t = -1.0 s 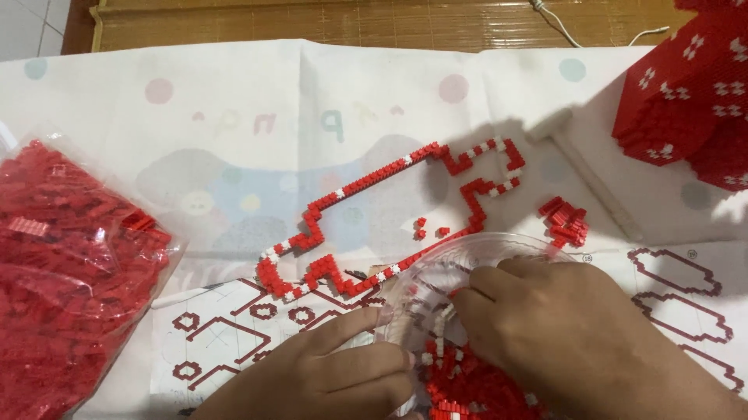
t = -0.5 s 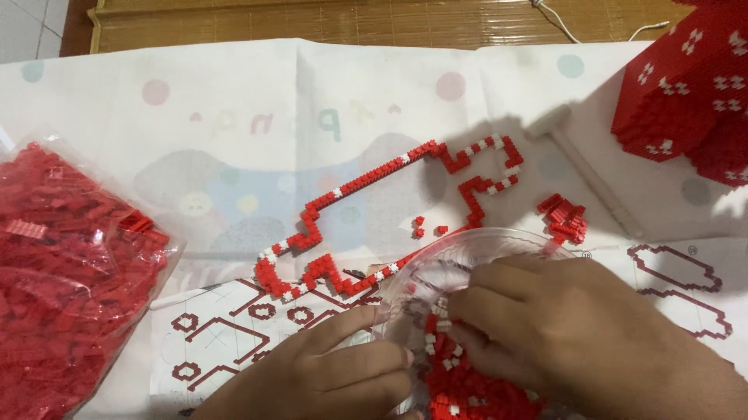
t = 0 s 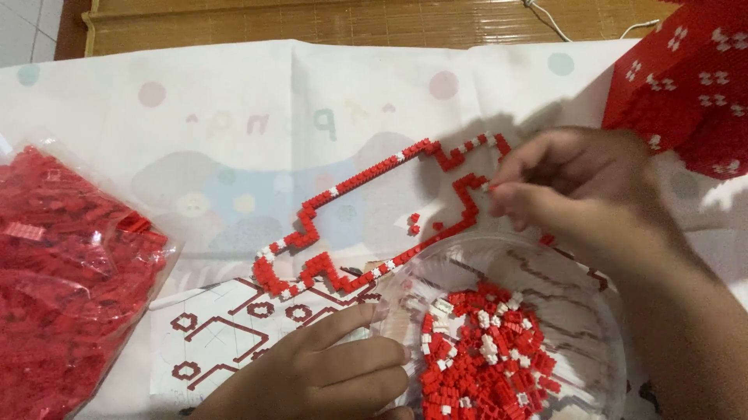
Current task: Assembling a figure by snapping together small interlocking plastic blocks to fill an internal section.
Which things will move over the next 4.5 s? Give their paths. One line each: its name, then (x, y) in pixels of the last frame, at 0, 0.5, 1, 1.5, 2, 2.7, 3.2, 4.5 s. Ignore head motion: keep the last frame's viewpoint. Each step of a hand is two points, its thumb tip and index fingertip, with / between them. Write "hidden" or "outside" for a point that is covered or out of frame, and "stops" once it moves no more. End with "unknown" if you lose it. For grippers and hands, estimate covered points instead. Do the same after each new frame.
small red block: hidden hidden hidden hidden (476, 194) (374, 181) stops
left hand: (402, 393)/(401, 380) (403, 395)/(398, 376) (404, 389)/(388, 383) (405, 389)/(395, 376) (409, 399)/(396, 381) (408, 385)/(388, 386) (397, 376)/(397, 379) (398, 370)/(399, 370)
right hand: (490, 193)/(500, 186) (491, 220)/(488, 218) (440, 381)/(453, 366) (464, 337)/(440, 320) (477, 199)/(483, 190) outside (522, 361)/(503, 358) (482, 359)/(493, 361)

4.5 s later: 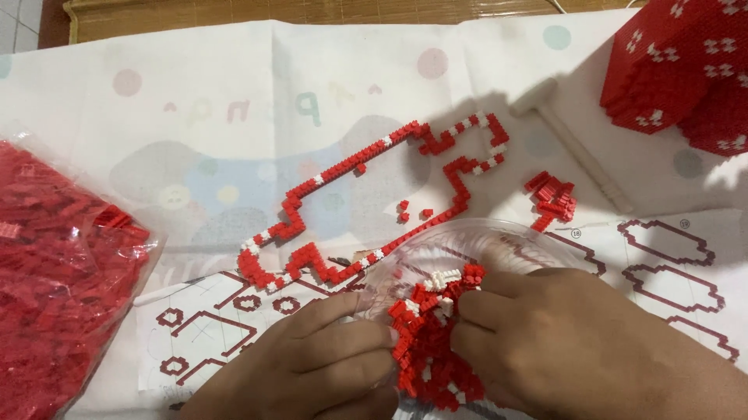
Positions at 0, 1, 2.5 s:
left hand: (387, 364)/(387, 365) (391, 357)/(367, 376) (396, 386)/(378, 381)
right hand: (475, 350)/(487, 352) (459, 379)/(480, 378) (447, 188)/(442, 164)

